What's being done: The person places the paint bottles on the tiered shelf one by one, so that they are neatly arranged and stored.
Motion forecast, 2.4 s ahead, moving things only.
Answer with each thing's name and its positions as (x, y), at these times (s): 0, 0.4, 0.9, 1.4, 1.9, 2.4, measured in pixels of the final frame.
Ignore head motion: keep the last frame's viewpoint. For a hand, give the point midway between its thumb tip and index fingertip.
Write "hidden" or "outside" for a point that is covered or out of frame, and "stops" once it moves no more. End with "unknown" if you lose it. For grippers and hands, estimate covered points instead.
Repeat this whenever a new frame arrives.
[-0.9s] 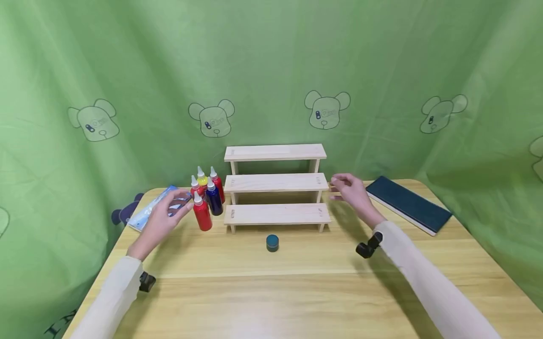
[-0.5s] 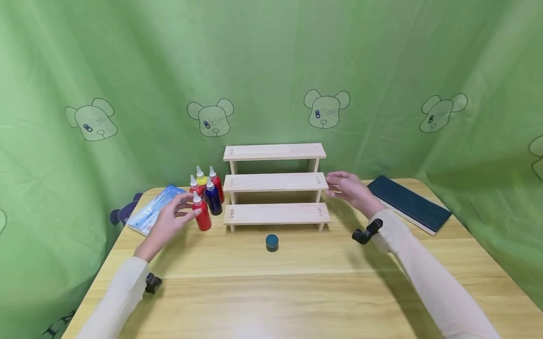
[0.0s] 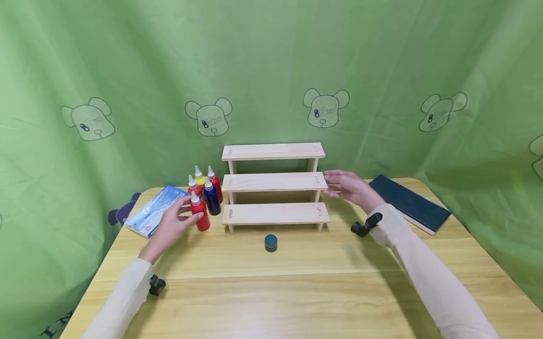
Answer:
red paint bottle: (200, 214) (200, 213) (202, 213) (204, 213) (208, 187) (229, 163)
left hand: (213, 204) (214, 207) (216, 205) (216, 202) (222, 176) (243, 155)

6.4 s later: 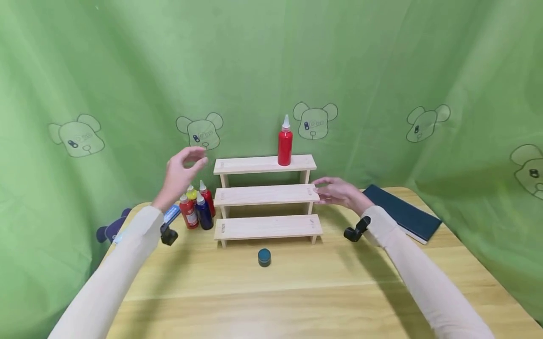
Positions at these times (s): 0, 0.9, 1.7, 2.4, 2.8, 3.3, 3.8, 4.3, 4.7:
orange-red paint bottle: (188, 213) (188, 213) (189, 212) (188, 214) (178, 202) (173, 183) (191, 169) (212, 156) (230, 149)
left hand: (220, 154) (186, 182) (201, 204) (201, 206) (190, 194) (185, 174) (203, 159) (226, 147) (244, 141)

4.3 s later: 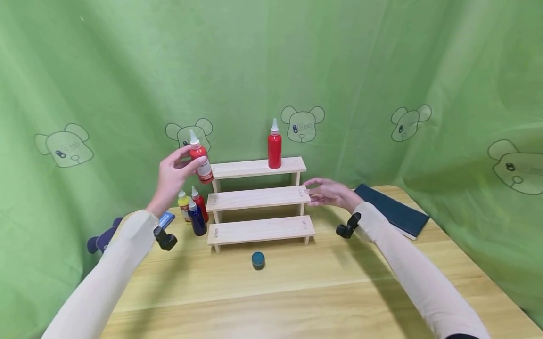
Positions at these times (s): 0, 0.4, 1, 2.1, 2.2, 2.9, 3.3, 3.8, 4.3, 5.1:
orange-red paint bottle: (201, 160) (219, 153) (234, 152) (252, 150) stops
left hand: (216, 152) (233, 145) (249, 144) (267, 142) (267, 141) (269, 141) (258, 147) (241, 152) (210, 169) (205, 204)

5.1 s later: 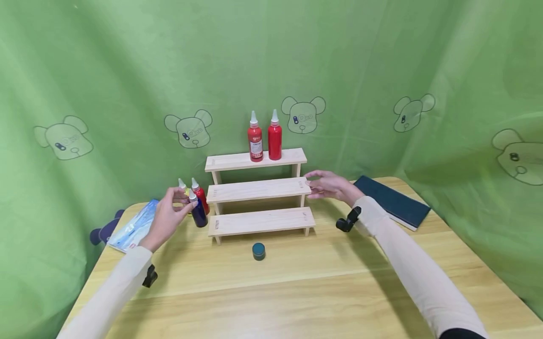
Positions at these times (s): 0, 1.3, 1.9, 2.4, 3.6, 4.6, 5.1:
dark blue paint bottle: (198, 211) (197, 210) (196, 204) (188, 185) (215, 147) (234, 141) (236, 144)
left hand: (205, 197) (213, 203) (209, 200) (200, 180) (226, 138) (247, 132) (249, 135)

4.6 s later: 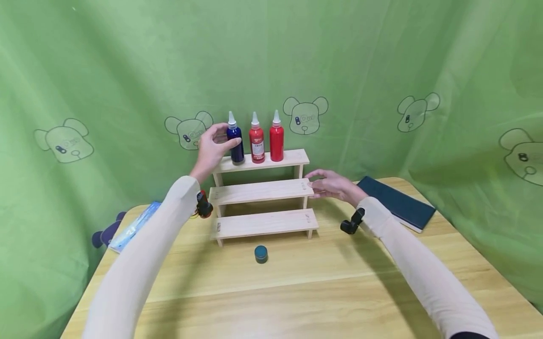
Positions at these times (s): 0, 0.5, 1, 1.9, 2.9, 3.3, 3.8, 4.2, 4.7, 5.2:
left hand: (248, 134) (251, 137) (250, 137) (229, 150) (192, 184) (198, 191) (200, 195) (199, 198) (193, 194) (201, 183)

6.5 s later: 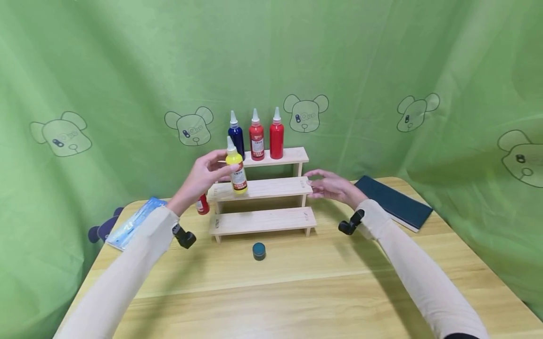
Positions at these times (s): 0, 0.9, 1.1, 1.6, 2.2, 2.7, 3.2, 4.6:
yellow paint bottle: (237, 170) (265, 172) (270, 172) (279, 171) stops
left hand: (249, 161) (279, 161) (284, 162) (293, 160) (293, 161) (287, 161) (268, 160) (212, 170)

